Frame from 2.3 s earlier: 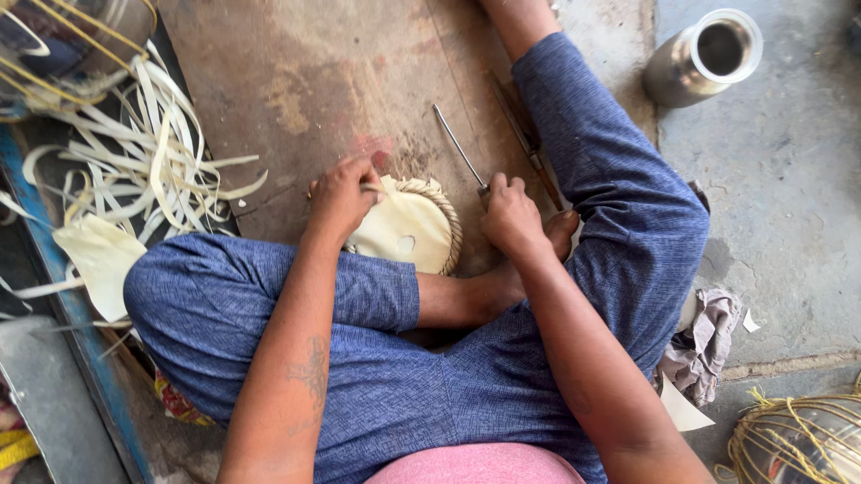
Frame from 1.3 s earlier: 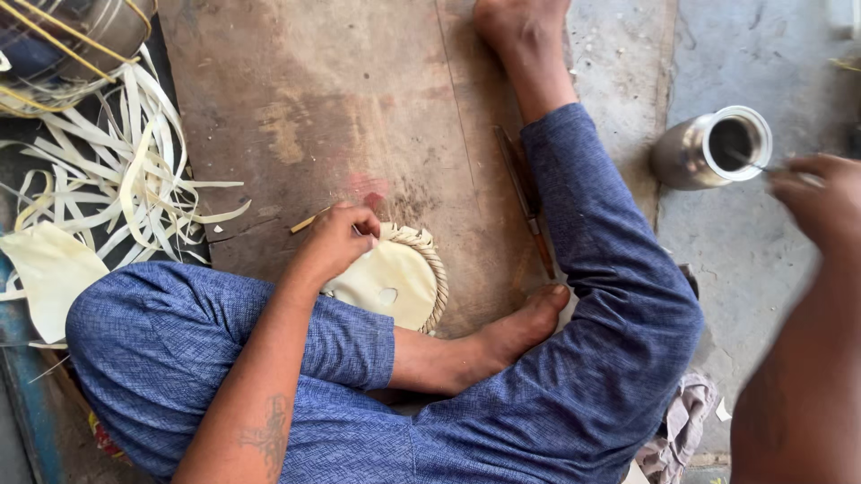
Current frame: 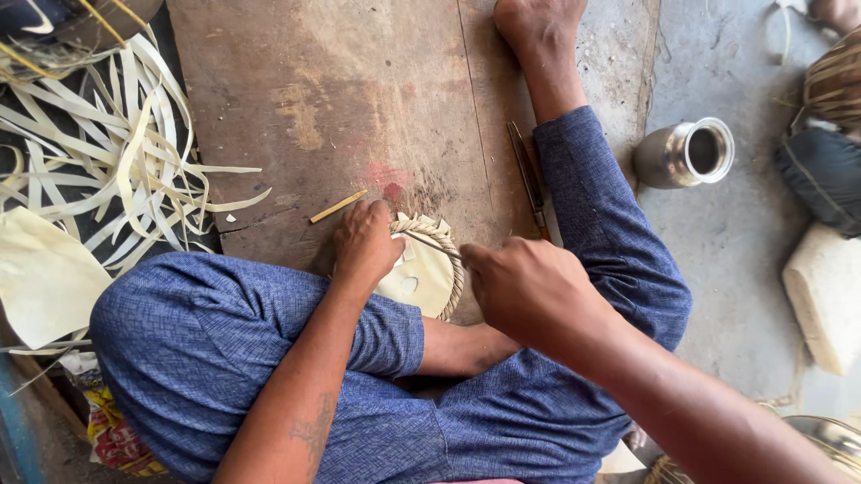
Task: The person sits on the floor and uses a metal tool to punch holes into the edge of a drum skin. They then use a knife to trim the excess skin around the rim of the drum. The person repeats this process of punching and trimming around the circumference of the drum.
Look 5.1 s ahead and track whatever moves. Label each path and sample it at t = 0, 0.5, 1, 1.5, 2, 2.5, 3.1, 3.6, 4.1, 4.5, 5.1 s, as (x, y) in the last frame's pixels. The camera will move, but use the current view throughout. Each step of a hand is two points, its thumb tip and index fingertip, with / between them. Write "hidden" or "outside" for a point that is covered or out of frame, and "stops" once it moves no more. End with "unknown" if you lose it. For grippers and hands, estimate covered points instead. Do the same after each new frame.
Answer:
metal awl with wooden handle: (455, 253) (428, 293) (438, 300) (535, 319) (502, 301) (491, 300) (490, 287) (474, 305) (457, 325) (465, 389) (484, 220)
round cream drum skin with braided rim: (414, 270) (416, 260) (419, 266) (418, 267) (417, 263) (416, 261) (420, 262) (415, 270) (430, 270) (416, 262) (405, 256)
left hand: (403, 241)/(384, 218) (398, 232)/(389, 216) (407, 241)/(388, 220) (403, 249)/(408, 205) (407, 216)/(400, 210) (400, 227)/(395, 222) (401, 228)/(392, 216) (399, 224)/(388, 226) (428, 218)/(412, 228) (408, 203)/(396, 210) (406, 200)/(394, 204)
right hand: (478, 272)/(474, 263) (419, 338)/(415, 298) (476, 317)/(469, 287) (533, 370)/(542, 324) (509, 341)/(516, 302) (498, 337)/(502, 293) (505, 311)/(502, 272) (479, 267)/(486, 267) (451, 369)/(462, 323) (479, 443)/(484, 386) (475, 251)/(490, 218)

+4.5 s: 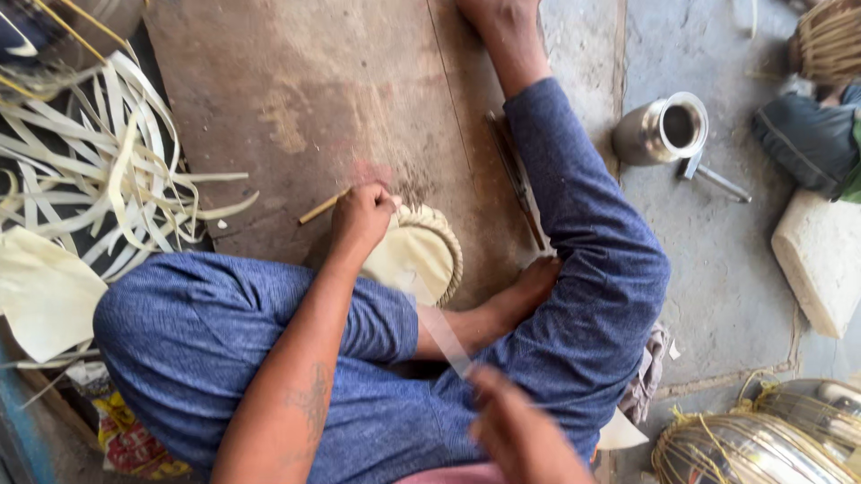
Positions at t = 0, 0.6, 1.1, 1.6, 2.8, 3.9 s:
metal awl with wooden handle: (460, 363) (469, 211) stops
round cream drum skin with braided rim: (410, 257) (400, 253) (385, 257) (382, 255) (398, 263) (389, 263)
small flat wooden stick: (321, 208) (321, 208) (321, 208) hidden (360, 196) (369, 207)
left hand: (399, 201)/(388, 209) (398, 200)/(386, 204) (349, 239)/(329, 225) (368, 214)/(351, 194) (338, 199)/(344, 191) (362, 243)/(355, 213)
right hand: (477, 414)/(478, 359) (466, 242)/(478, 210) (460, 234)/(472, 209) (437, 262)/(446, 250) (408, 227)/(412, 199) (413, 242)/(409, 222)

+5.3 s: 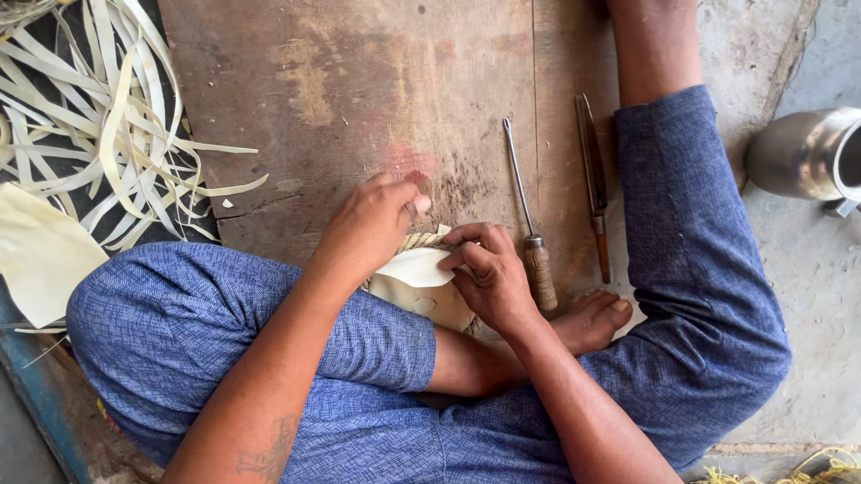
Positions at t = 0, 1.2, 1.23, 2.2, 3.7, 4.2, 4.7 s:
long knife with thin brown handle: (595, 188) (595, 188) (595, 188) (595, 188) (454, 202) (485, 184) (473, 310)
round cream drum skin with braided rim: (420, 278) (423, 281) (423, 283) (433, 285) (439, 258) (447, 269) (448, 276)
left hand: (417, 209)/(418, 204) (405, 241)/(411, 233) (406, 242)/(411, 233) (418, 249)/(405, 232) (406, 244)/(414, 230) (421, 240)/(413, 228) (420, 232)/(410, 218)
right hand: (454, 278)/(449, 265) (448, 254)/(453, 230) (449, 253)/(452, 230) (432, 246)/(436, 228) (442, 258)/(445, 210) (463, 231)/(476, 199) (488, 355)/(501, 348)

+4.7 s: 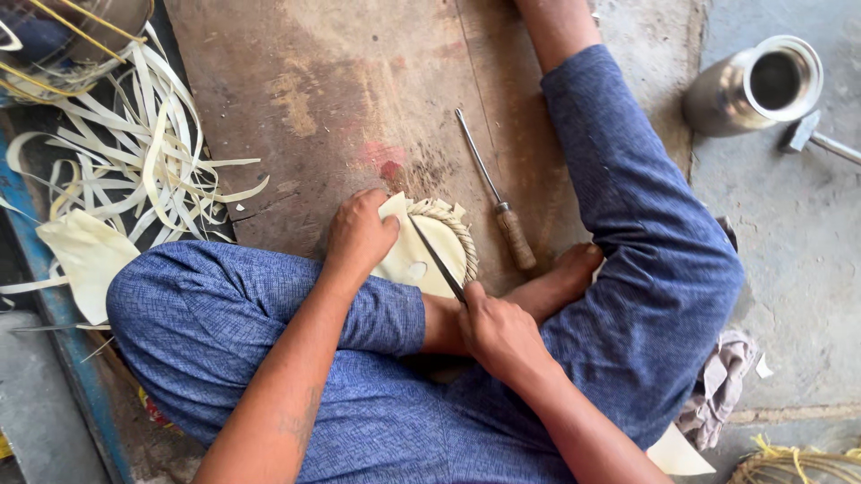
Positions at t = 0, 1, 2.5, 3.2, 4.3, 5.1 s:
metal awl with wooden handle: (498, 200) (498, 200) (848, 134) (597, 245) (452, 256) (483, 293)
long knife with thin brown handle: (448, 276) (430, 251) (515, 175) stops
left hand: (392, 217)/(383, 208) (384, 195)/(374, 203) (385, 216)/(380, 192) (407, 229)/(397, 227) (410, 230)/(393, 206) (423, 237)/(401, 214)
right hand: (464, 309)/(476, 303) (438, 271)/(449, 269) (855, 141)/outside (650, 291)/(651, 258) (455, 288)/(462, 265) (488, 320)/(509, 302)

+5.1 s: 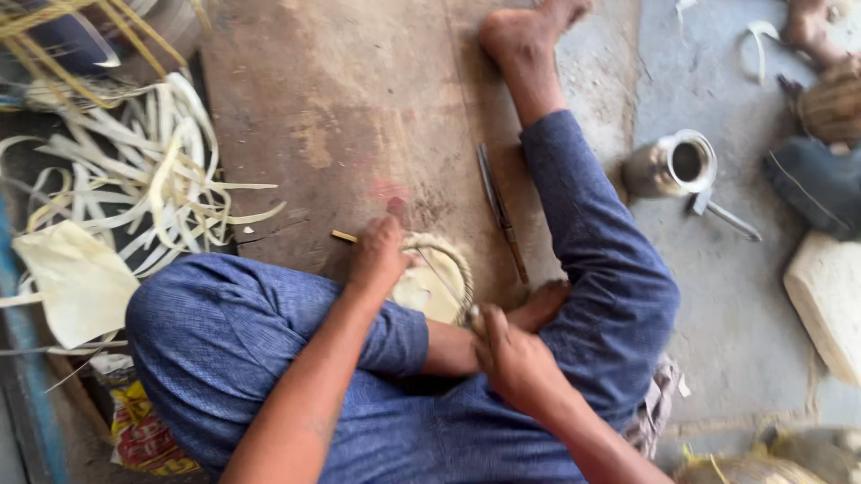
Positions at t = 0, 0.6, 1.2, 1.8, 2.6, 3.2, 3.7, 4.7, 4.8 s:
metal awl with wooden handle: (468, 307) (557, 304) (488, 293) (483, 291) (493, 293) (492, 296) (487, 287) hidden hidden
left hand: (414, 256)/(398, 235) (412, 268)/(407, 229) (408, 244)/(404, 233) (410, 247)/(411, 243) (405, 247)/(402, 246) (401, 239)/(395, 237) (403, 237)/(398, 238) (396, 232)/(399, 226) (396, 232)/(399, 225)
right hand: (483, 326)/(494, 312) (552, 355)/(565, 322) (494, 332)/(502, 294) (490, 331)/(496, 291) (506, 325)/(505, 290) (508, 328)/(504, 291) (502, 313)/(498, 281) (474, 235)/(465, 238) (462, 242)/(466, 246)

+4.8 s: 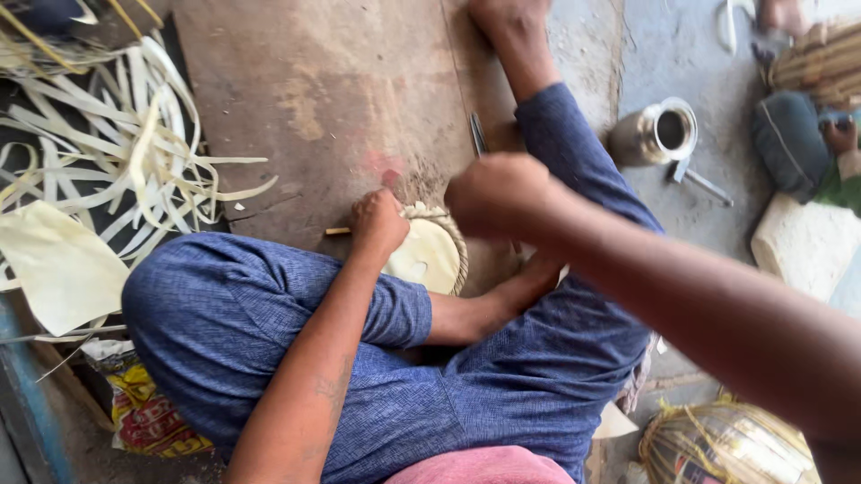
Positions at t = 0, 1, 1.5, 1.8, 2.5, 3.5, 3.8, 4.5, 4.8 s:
metal awl with wooden handle: hidden (435, 277) (376, 316) (514, 221) (455, 181) (459, 184) (454, 200) stops
round cream drum skin with braided rim: (422, 253) (410, 242) (398, 269) (401, 252) (393, 254) (399, 227) (394, 243) (403, 251) (398, 241)
small flat wooden stick: (338, 231) (338, 231) (338, 231) (338, 231) (338, 231) (338, 231) (338, 231) (349, 213) (354, 205)
left hand: (393, 213)/(395, 206) (389, 198)/(384, 201) (384, 214)/(373, 209) (392, 199)/(379, 216) (390, 204)/(379, 213) (371, 189)/(372, 174) (379, 199)/(376, 191) (381, 222)/(370, 212) (329, 205)/(329, 199)
right hand: (467, 212)/(469, 217) (436, 311)/(432, 285) (505, 208)/(511, 178) (503, 262)/(515, 224) (446, 219)/(458, 190) (442, 216)/(435, 209) (428, 225)/(434, 220) (412, 223)/(413, 216) (415, 231)/(412, 222)

